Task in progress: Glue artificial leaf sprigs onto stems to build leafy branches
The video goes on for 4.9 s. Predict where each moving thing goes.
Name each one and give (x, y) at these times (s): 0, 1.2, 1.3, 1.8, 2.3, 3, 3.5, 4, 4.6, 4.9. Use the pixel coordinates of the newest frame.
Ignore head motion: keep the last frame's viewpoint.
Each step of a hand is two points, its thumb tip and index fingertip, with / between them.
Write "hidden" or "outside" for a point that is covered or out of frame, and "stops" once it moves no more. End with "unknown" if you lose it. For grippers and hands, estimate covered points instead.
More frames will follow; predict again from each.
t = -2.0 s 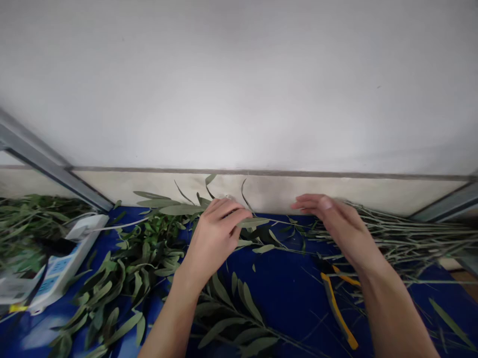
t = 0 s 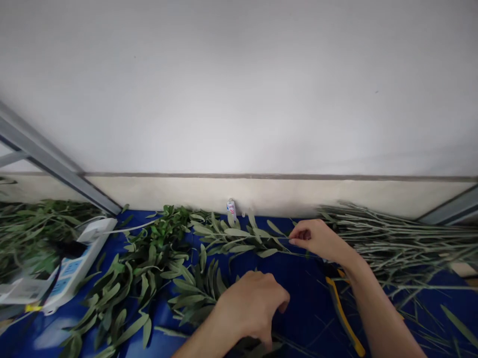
artificial olive leaf sprig: (209, 303) (241, 237) (249, 238) (254, 231) (255, 227) (254, 225) (253, 226) (249, 227) (237, 234) hidden
artificial olive leaf sprig: hidden (230, 297) (230, 297) (230, 297) (230, 297) (230, 297) (230, 297) (230, 297) (211, 289) (204, 266)
left hand: (268, 350)/(281, 317) (249, 242)/(258, 224) (243, 239)/(253, 220) (242, 239)/(243, 210) (224, 223)/(229, 203) (219, 224)/(228, 198) (216, 220)/(226, 197) (216, 216)/(229, 202) (261, 311)/(264, 308) (263, 272)/(264, 283)
right hand: (291, 240)/(290, 243) (295, 238)/(293, 246) (302, 237)/(298, 244) (312, 234)/(308, 237) (314, 233)/(312, 237) (313, 234)/(311, 236) (313, 234)/(314, 242) (295, 240)/(294, 245) (284, 247)/(283, 244) (289, 274)/(284, 274)

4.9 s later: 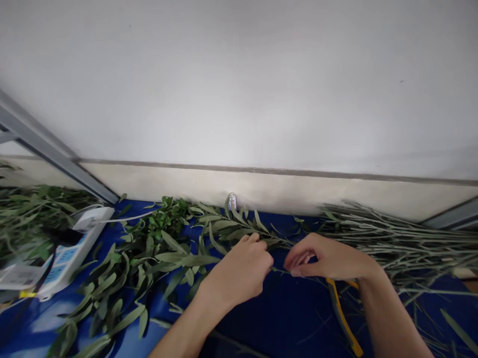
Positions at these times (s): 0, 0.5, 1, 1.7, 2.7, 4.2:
yellow-handled cutting pliers: (338, 298) (338, 298) (338, 298) (338, 298) (338, 298) (336, 287)
artificial olive leaf sprig: (202, 261) (191, 235) hidden hidden hidden (198, 259)
bunch of olive leaf sprigs: hidden hidden (239, 228) (242, 233) (197, 247) hidden
left hand: (262, 269)/(263, 280) (234, 230)/(247, 230) unknown
right hand: (290, 272)/(284, 272) (295, 241)/(289, 243) (294, 237)/(287, 234) (285, 249)/(282, 249) (267, 258)/(271, 247) (338, 307)/(342, 311)

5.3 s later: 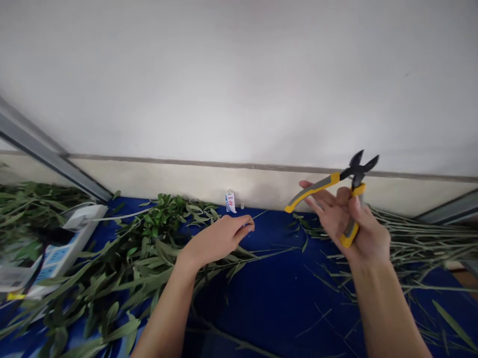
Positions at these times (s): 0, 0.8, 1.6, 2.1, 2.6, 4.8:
yellow-handled cutting pliers: (345, 189) (285, 232) (277, 223) (276, 219) (278, 216) hidden
artificial olive leaf sprig: (224, 263) (224, 263) (224, 263) (224, 263) (224, 263) (203, 263)
artificial olive leaf sprig: (179, 254) (172, 251) (163, 253) (165, 250) (171, 246) (209, 222)
left hand: (254, 227)/(255, 234) (248, 210)/(254, 210) (249, 215)/(253, 219) (248, 211)/(253, 211) (251, 208)/(255, 209) (255, 266)/(258, 264)
right hand: (352, 198)/(343, 208) (284, 246)/(281, 249) (272, 229)/(274, 241) (270, 224)/(282, 246) (273, 220)/(283, 240) unknown

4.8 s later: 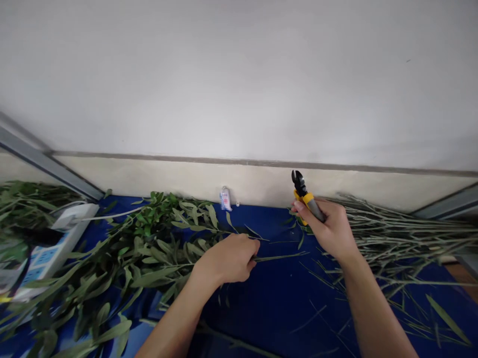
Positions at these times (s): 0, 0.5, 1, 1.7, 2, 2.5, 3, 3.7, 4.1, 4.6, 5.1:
yellow-handled cutting pliers: hidden (314, 198) (286, 213) (277, 216) (277, 217) (271, 217) (295, 205) (316, 194) (311, 196) (298, 203) (279, 215)
artificial olive leaf sprig: hidden (230, 286) (230, 286) (230, 286) (230, 286) (230, 286) (230, 286) (199, 281) (172, 268) (161, 249) (163, 253)
artificial olive leaf sprig: (194, 264) (173, 259) (162, 262) (162, 264) (162, 264) (158, 264) (159, 247) hidden hidden hidden hidden
left hand: (250, 265)/(253, 262) (255, 243)/(254, 257) (241, 210)/(244, 217) (247, 213)/(249, 224) (245, 212)/(247, 223) (243, 210)/(246, 214) (245, 216)/(250, 217) (250, 287)/(257, 285) (253, 251)/(256, 265) (238, 205)/(242, 205) (245, 211)/(250, 210)

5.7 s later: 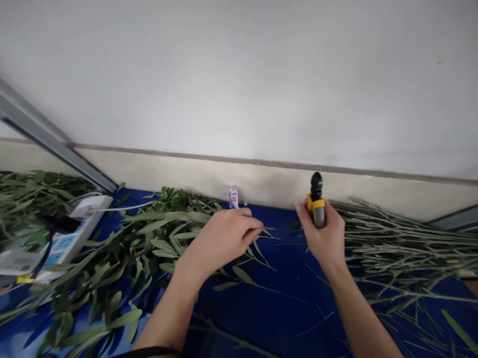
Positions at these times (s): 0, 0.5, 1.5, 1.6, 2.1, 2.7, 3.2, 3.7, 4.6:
yellow-handled cutting pliers: (317, 201) (324, 199) (296, 217) (293, 219) (289, 219) (287, 219) (288, 218) (285, 218) (367, 194)
artificial olive leaf sprig: (232, 278) (208, 272) (169, 256) (167, 259) (169, 258) (174, 259) (173, 259) (175, 257) hidden
left hand: (261, 229)/(264, 234) (253, 293)/(260, 283) (257, 207)/(262, 206) (259, 208)/(264, 209) (261, 209)/(266, 209) (261, 208)/(266, 208) (261, 208)/(266, 208) (261, 207)/(266, 207) (255, 270)/(270, 241)
right hand: (298, 205)/(302, 212) (310, 204)/(311, 212) (289, 223)/(286, 222) (285, 224)/(283, 222) (280, 224)/(285, 230) (279, 225)/(284, 230) (280, 224)/(283, 229) (276, 222)/(281, 228) (343, 199)/(341, 203)

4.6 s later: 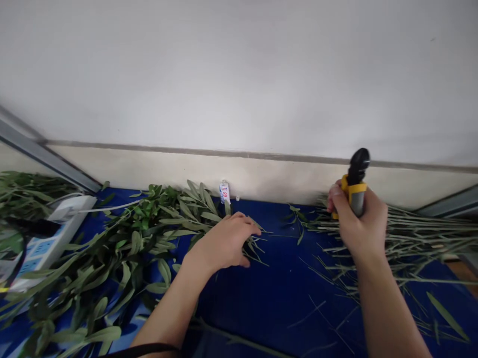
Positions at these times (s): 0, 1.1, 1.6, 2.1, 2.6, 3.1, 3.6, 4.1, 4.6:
yellow-handled cutting pliers: (356, 185) (291, 260) (299, 268) (305, 280) stops
bunch of olive leaf sprigs: (205, 221) (193, 207) (189, 240) (270, 227) (288, 220) (290, 226) (291, 222) (296, 233) (307, 232)
left hand: (247, 267)/(261, 236) (239, 225)/(248, 232) unknown
right hand: (333, 191)/(331, 196) (292, 265)/(288, 244) (287, 275)/(294, 252) (269, 255)/(284, 184) (292, 225)/(286, 211) (292, 232)/(287, 218) (293, 231)/(286, 219) (296, 241)/(291, 233) (309, 241)/(307, 239)

